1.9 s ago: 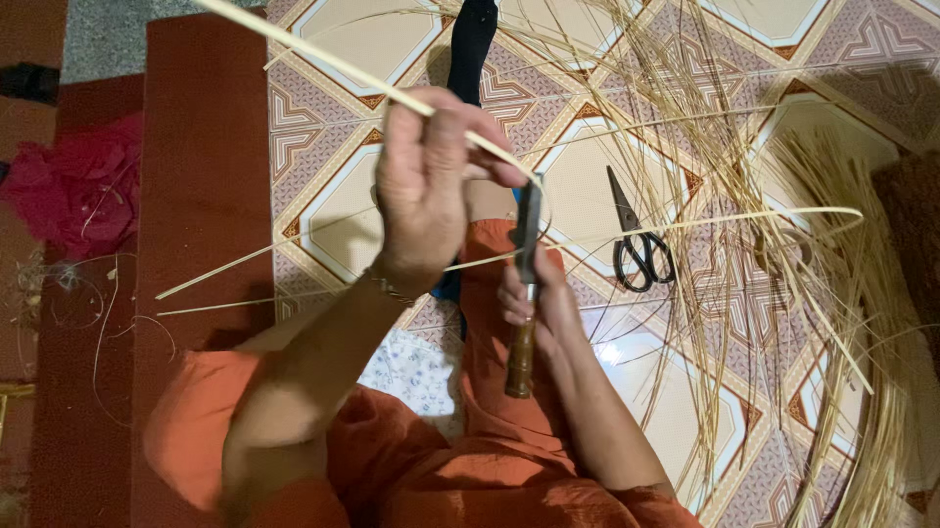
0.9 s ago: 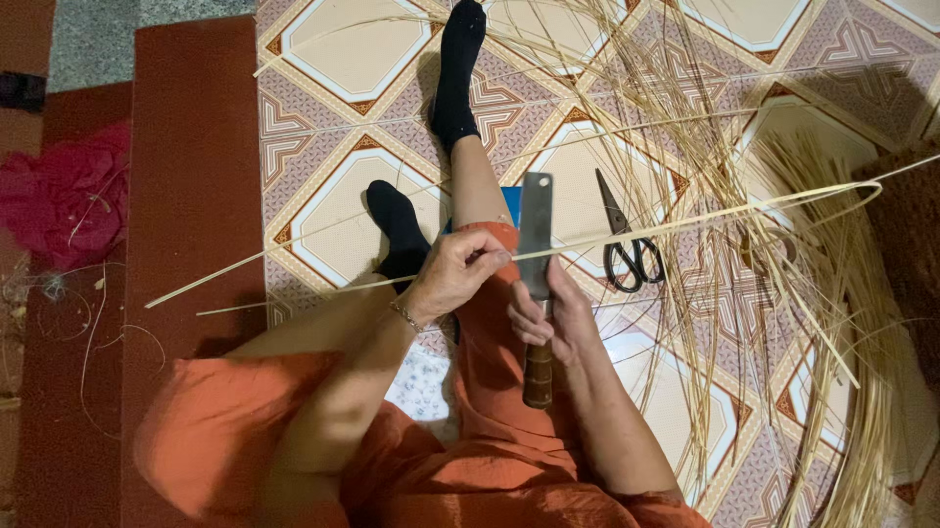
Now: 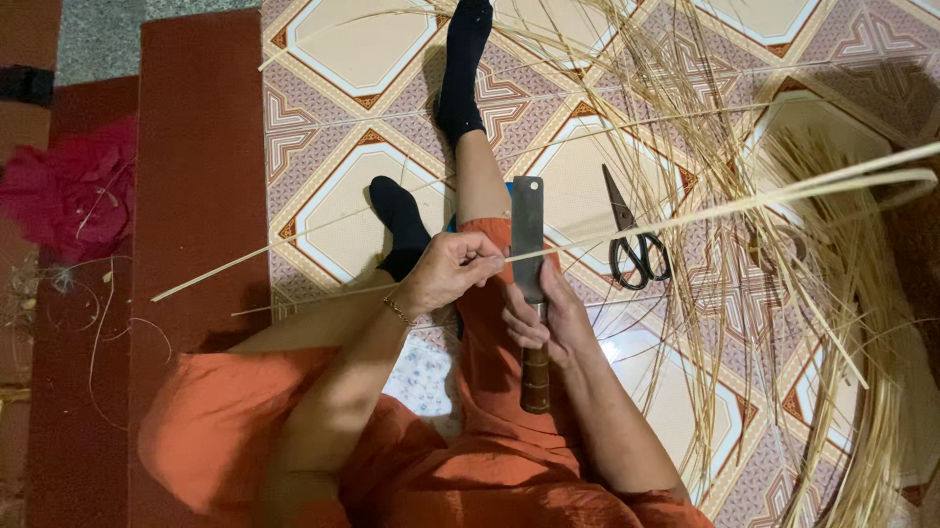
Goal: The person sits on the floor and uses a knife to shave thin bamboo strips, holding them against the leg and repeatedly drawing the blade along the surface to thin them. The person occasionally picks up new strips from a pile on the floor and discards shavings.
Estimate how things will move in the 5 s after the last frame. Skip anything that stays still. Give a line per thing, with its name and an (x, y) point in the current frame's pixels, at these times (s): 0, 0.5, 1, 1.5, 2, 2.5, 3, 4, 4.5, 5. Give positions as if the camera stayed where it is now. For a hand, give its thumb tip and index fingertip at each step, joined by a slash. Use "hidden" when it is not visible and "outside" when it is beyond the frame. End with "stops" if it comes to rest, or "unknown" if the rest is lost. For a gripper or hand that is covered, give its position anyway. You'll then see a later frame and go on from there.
cleaver knife with wooden handle: (530, 292) (557, 276) (519, 295) (522, 294) (510, 287) (529, 278) (503, 296) (506, 297) (497, 302) (483, 249)
long thin bamboo strip: (602, 238) (605, 229) (606, 226) (616, 223) (617, 199) (621, 203) (632, 202) (646, 215) (651, 217) (613, 166)
left hand: (501, 261)/(501, 266) (478, 255)/(476, 259) (489, 258)/(488, 262) (481, 262)/(479, 266) (476, 249)/(472, 236) (466, 258)/(466, 262) (474, 268)/(473, 275) (472, 266)/(472, 268) (469, 271)/(472, 275) (410, 222)/(413, 230)
right hand: (549, 260)/(508, 253) (583, 245)/(531, 238) (537, 263)/(507, 260) (541, 258)/(491, 256) (523, 253)/(497, 261) (552, 244)/(501, 238) (524, 265)/(479, 263) (524, 264)/(486, 263) (516, 268)/(472, 260) (511, 215)/(450, 205)

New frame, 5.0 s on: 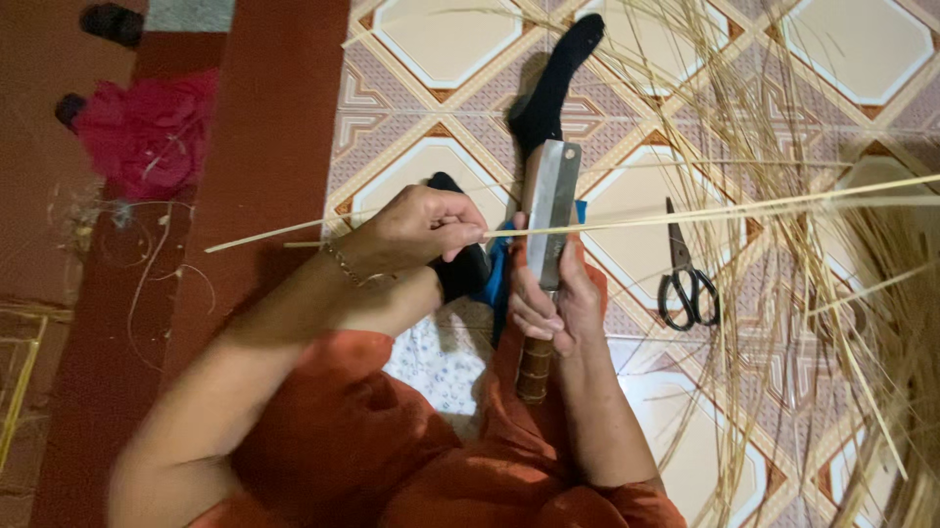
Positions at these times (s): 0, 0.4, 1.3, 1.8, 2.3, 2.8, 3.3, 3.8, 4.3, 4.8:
cleaver knife with wooden handle: (545, 273) (491, 257) (483, 268) (511, 260) (481, 276) (478, 281) (464, 289) (437, 309) (480, 282) (585, 279)
long thin bamboo strip: (698, 214) (652, 183) (620, 188) (630, 191) (626, 192) (626, 207) (621, 157) (643, 140) (578, 99) (556, 83)
left hand: (475, 231)/(475, 239) (461, 218)/(460, 226) (448, 237)/(444, 245) (448, 245)/(442, 247) (453, 244)/(448, 251) (447, 249)/(442, 255) (476, 233)/(473, 188) (488, 201)/(494, 192) (359, 168)/(368, 162) (321, 156)/(322, 151)
right hand: (580, 244)/(519, 223) (512, 229)/(473, 221) (499, 234)/(453, 229) (533, 230)/(474, 221) (497, 242)/(457, 237) (491, 245)/(447, 241) (452, 245)/(437, 261) (423, 265)/(423, 295) (473, 243)/(457, 240) (606, 247)/(574, 238)

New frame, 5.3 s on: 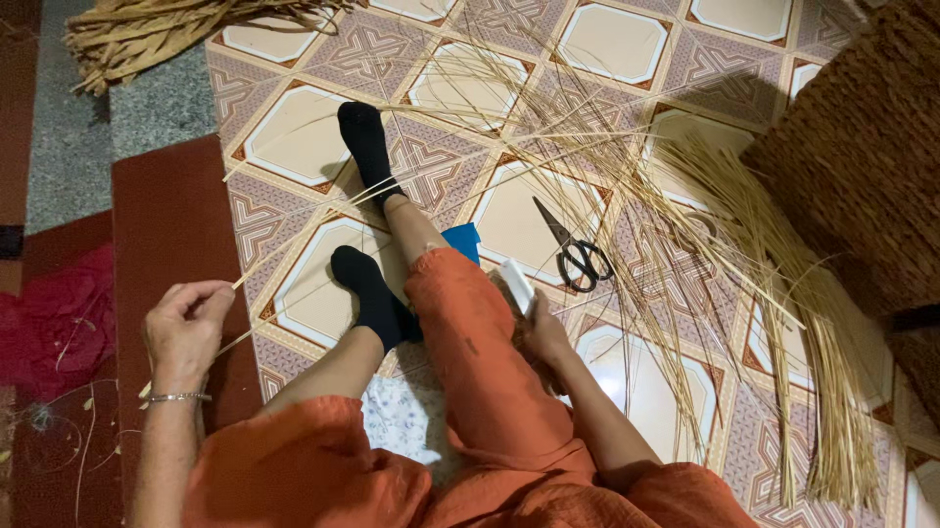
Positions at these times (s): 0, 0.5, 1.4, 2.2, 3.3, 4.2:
long thin bamboo strip: (389, 185) (387, 182) (422, 232) (253, 123) (298, 268) (371, 254)
left hand: (228, 289)/(225, 282) (210, 324)/(209, 317) (212, 370)/(217, 369) (118, 333)/(136, 349) (256, 284)/(258, 276) (316, 219)/(308, 221)
right hand: (524, 320)/(540, 285) (523, 300)/(536, 274) (557, 153)/(542, 150) (591, 133)/(597, 133) (577, 213)/(565, 214) (412, 283)/(403, 276)

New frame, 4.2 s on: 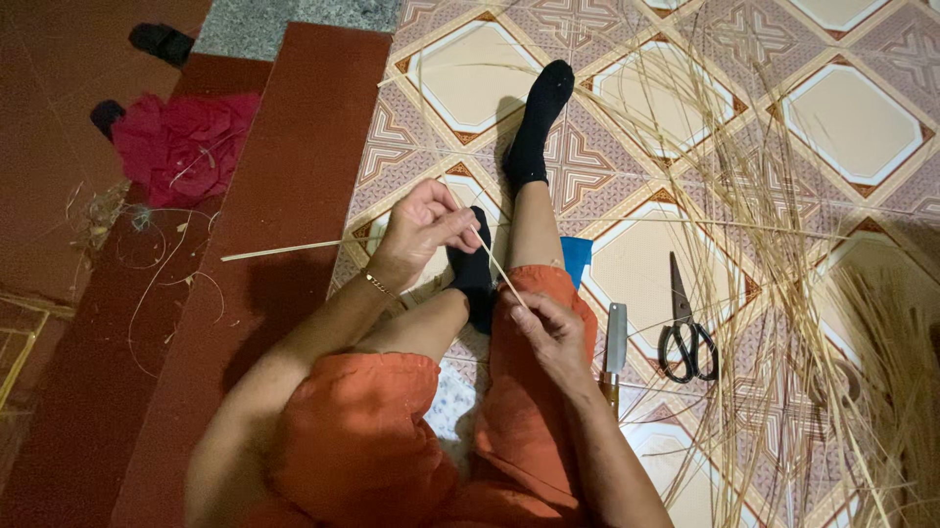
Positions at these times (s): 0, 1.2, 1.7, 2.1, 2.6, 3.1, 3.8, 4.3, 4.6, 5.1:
cleaver knife with wooden handle: (613, 374) (613, 374) (613, 374) (613, 374) (613, 374) (613, 374) (600, 387) (643, 400) (634, 404) (627, 417)
long thin bamboo strip: (496, 267) (345, 148) (423, 208) (491, 260) (370, 302) (365, 299) (419, 280) (406, 285) stops
left hand: (466, 211)/(457, 208) (373, 158)/(382, 153) (361, 190)/(371, 183) (372, 228)/(378, 229) (511, 296)/(521, 280) (604, 340)/(606, 341) (581, 332)/(576, 332) (590, 370)/(591, 369) (589, 379)/(585, 378) (589, 388)/(585, 385)
right hand: (518, 311)/(513, 298) (735, 383)/(725, 382) (618, 335)/(607, 294) (646, 293)/(631, 282) (483, 300)/(474, 287) (499, 343)/(504, 321) (590, 406)/(619, 383) (651, 423)/(641, 384) (653, 434)/(626, 391) (649, 440)/(613, 391)

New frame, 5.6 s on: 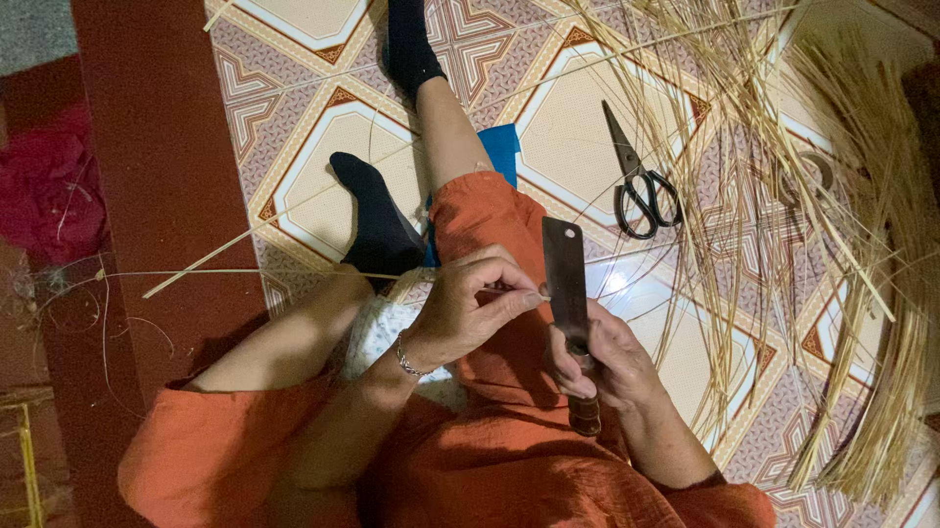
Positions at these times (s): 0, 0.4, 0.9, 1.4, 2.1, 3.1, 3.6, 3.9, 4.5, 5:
long thin bamboo strip: (286, 271) (290, 274) (291, 278) (291, 282) (289, 287) (288, 289) (287, 282) (286, 290) (303, 290) (303, 290)
left hand: (536, 298)/(527, 293) (539, 298)/(528, 295) (541, 302)/(530, 299) (540, 302)/(529, 301) (536, 306)/(530, 301) (534, 302)/(528, 301) (523, 301)/(519, 303) (523, 298)/(520, 297) (505, 293)/(501, 295) (507, 289)/(502, 293)

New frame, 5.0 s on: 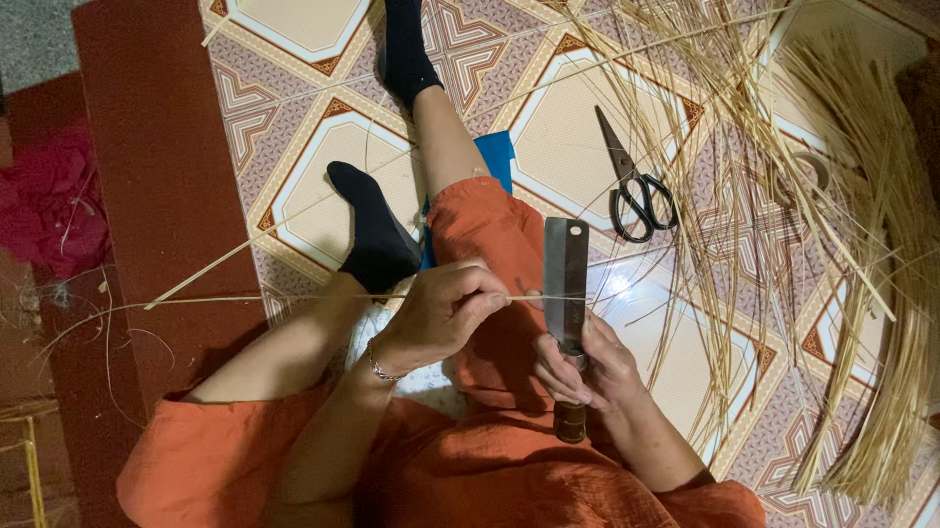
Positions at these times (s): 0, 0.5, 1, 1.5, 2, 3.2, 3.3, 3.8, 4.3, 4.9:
cleaver knife with wooden handle: (567, 329) (552, 330) (549, 325) (603, 313) (587, 318) (589, 320) (589, 320) (566, 322) (563, 326) (559, 327)
long thin bamboo strip: (301, 296) (291, 316) (291, 307) (301, 305) stops
left hand: (504, 293)/(499, 297) (512, 295)/(513, 298) (515, 294)/(512, 293) (507, 280)/(506, 281) (515, 285)/(512, 282) (517, 285)/(514, 285) (517, 284)/(515, 285) (522, 289)/(518, 284) (516, 293)/(514, 294) (515, 291)/(508, 295)
right hand: (590, 322)/(533, 294) (576, 322)/(528, 296) (573, 316)/(529, 291) (628, 310)/(569, 267) (615, 297)/(556, 270) (614, 298)/(560, 268) (615, 298)/(559, 269) (590, 303)/(542, 286) (586, 305)/(529, 286) (581, 306)/(524, 288)

